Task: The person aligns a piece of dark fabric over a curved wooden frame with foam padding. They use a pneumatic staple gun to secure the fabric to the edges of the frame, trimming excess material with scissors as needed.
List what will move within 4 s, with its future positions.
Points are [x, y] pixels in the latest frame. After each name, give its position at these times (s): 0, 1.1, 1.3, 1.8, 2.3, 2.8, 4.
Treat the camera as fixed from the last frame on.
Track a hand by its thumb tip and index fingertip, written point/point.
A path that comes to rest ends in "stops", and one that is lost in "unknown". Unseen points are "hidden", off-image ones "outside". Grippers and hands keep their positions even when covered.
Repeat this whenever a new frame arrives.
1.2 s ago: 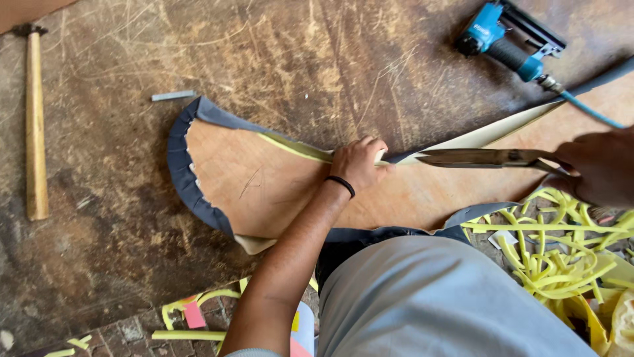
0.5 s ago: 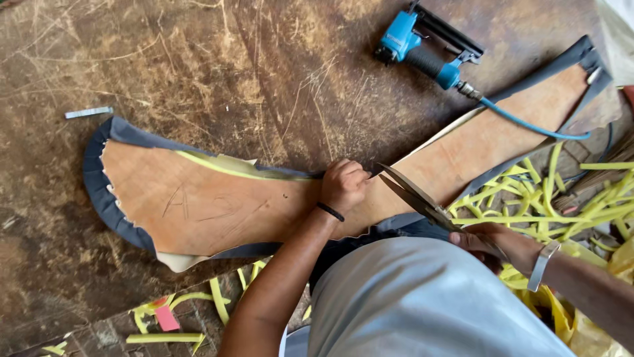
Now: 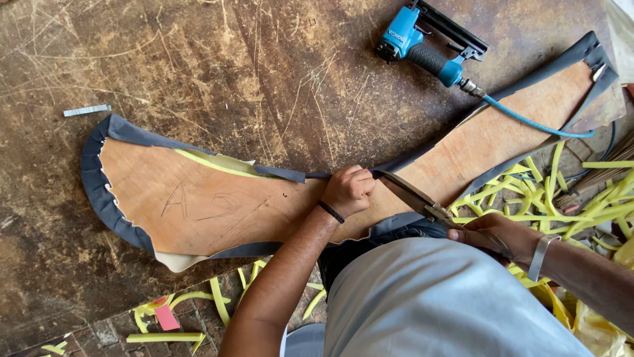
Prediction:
large metal scissors: [434, 212] [541, 194] [542, 180] [593, 174] outside [605, 160] [341, 76]
blue pneumatic staple gun: [428, 48] [428, 48] [428, 48] [428, 48] [428, 48] [428, 48] [444, 37]
curved wooden frame with foam and dark fabric: [309, 208] [341, 205] [354, 207] [374, 203] [377, 197] [381, 200] [381, 195]
left hand: [364, 189]/[362, 193] [449, 143]/[453, 144] [452, 148]/[454, 149] [477, 145]/[457, 130] [495, 115]/[498, 115] [501, 121]/[502, 126] [358, 161]/[350, 158]
right hand: [449, 234]/[463, 254] [546, 213]/[564, 240] [544, 203]/[568, 225] [580, 195]/[593, 218] [610, 160]/[620, 189] [584, 184]/[597, 202] [445, 71]/[446, 39]

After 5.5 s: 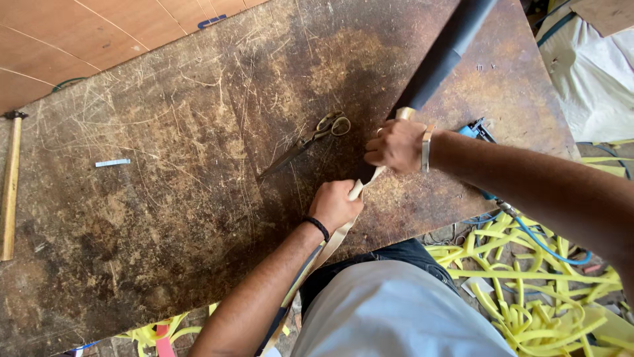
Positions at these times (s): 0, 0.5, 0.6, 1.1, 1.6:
curved wooden frame with foam and dark fabric: [365, 178] [373, 183] [370, 185] [374, 168] [365, 166]
left hand: [359, 204]/[355, 199] [384, 162]/[371, 128] [383, 164]/[369, 128] [378, 159]/[367, 127] [398, 106]/[390, 75]
right hand: [386, 160]/[382, 159] [394, 164]/[394, 157] [388, 168]/[390, 155] [417, 111]/[406, 110] [407, 113]/[397, 120]

